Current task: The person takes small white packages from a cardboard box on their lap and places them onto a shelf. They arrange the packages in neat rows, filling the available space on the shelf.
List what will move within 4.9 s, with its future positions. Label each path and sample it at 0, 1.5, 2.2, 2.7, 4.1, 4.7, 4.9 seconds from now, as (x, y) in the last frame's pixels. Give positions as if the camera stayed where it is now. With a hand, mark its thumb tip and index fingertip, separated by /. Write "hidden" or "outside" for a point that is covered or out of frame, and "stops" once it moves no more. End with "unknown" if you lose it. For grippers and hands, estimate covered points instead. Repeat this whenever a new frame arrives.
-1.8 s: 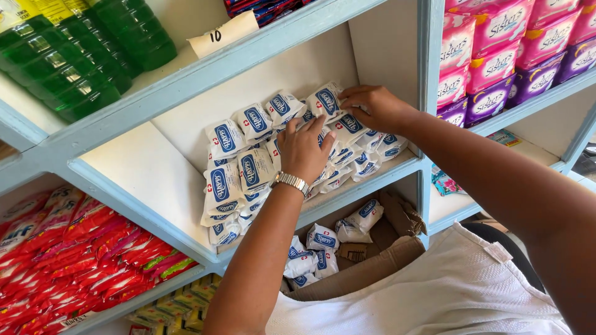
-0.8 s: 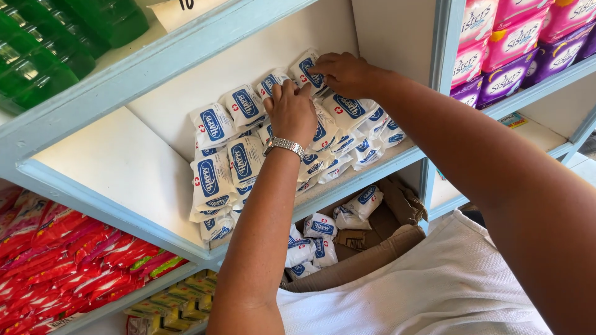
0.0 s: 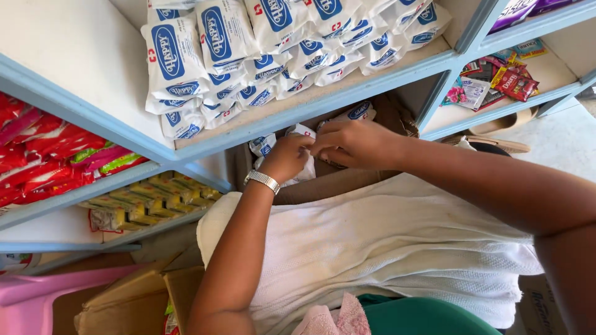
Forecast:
white Happy packet with blue logo: hidden (316, 158) (320, 150) (326, 145) (330, 153) (332, 146) (332, 145)
left hand: (314, 151)/(314, 152) (326, 177)/(312, 154) (321, 155)/(313, 144) (322, 153)/(311, 147) (317, 151)/(316, 146) (318, 148)/(317, 141) (319, 149)/(317, 141)
right hand: (325, 158)/(314, 153) (332, 168)/(325, 157) (331, 148)/(331, 142) (332, 140)/(334, 134) (347, 145)/(340, 137) (349, 137)/(343, 131) (348, 137)/(342, 130)

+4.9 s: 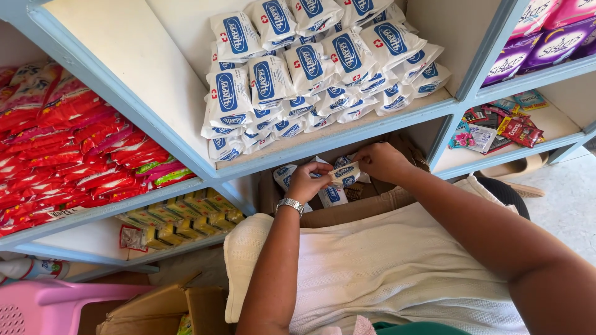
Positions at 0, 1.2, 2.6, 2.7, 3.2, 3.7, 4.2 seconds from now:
white Happy packet with blue logo: (345, 174) (354, 177) (274, 43) (268, 49) (258, 50) stops
left hand: (332, 177)/(331, 169) (330, 173)/(333, 168) (220, 91)/(216, 75) (220, 92)/(214, 76) (224, 96)/(211, 76) (227, 96)/(214, 74) (219, 98)/(199, 70)
right hand: (360, 166)/(355, 160) (368, 169)/(365, 165) (267, 78)/(263, 67) (262, 78)/(259, 69) (234, 61)/(223, 46) (233, 58)/(220, 44) (239, 59)/(221, 41)

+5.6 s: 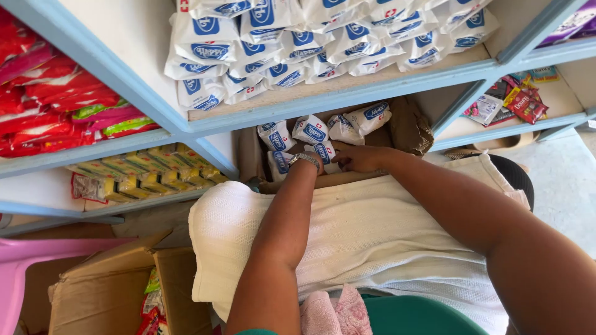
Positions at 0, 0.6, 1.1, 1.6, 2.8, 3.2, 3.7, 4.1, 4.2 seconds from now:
white Happy packet with blue logo: (323, 154) (334, 157) (338, 152) (341, 151) (339, 135) (337, 139) (334, 141) (339, 143) (340, 143)
left hand: (328, 171)/(328, 160) (326, 158)/(320, 158) (337, 146)/(324, 149) (337, 143)/(323, 133) (327, 138)/(320, 128) (327, 141)/(323, 128) (323, 138)/(322, 134) stops
right hand: (347, 169)/(332, 162) (345, 168)/(334, 151) (347, 144)/(345, 138) (352, 130)/(351, 127) (349, 137)/(351, 120) (347, 142)/(346, 130) (343, 144)/(346, 132) (348, 144)/(346, 131) (349, 144)/(347, 130)

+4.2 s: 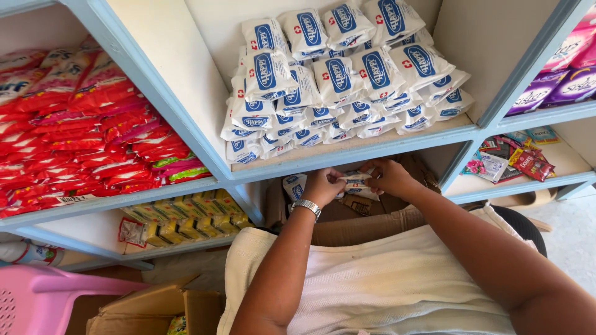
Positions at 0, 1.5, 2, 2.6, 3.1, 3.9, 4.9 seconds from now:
white Happy packet with blue logo: (357, 182) (385, 135) (329, 50) (314, 49) (324, 77) stops
white Happy packet with blue logo: (302, 211) (302, 211) (302, 211) (302, 211) (302, 211) (311, 217) (333, 207)
left hand: (345, 180)/(342, 178) (367, 153)/(365, 142) (314, 84)/(320, 69) (303, 79)/(309, 51) (314, 98)/(312, 53) (308, 203)/(308, 203) (333, 216)/(328, 196)
right hand: (366, 184)/(363, 172) (420, 135)/(399, 118) (365, 68)/(348, 59) (342, 71)/(323, 48) (345, 88)/(328, 58) (348, 202)/(336, 193) (346, 216)/(334, 197)

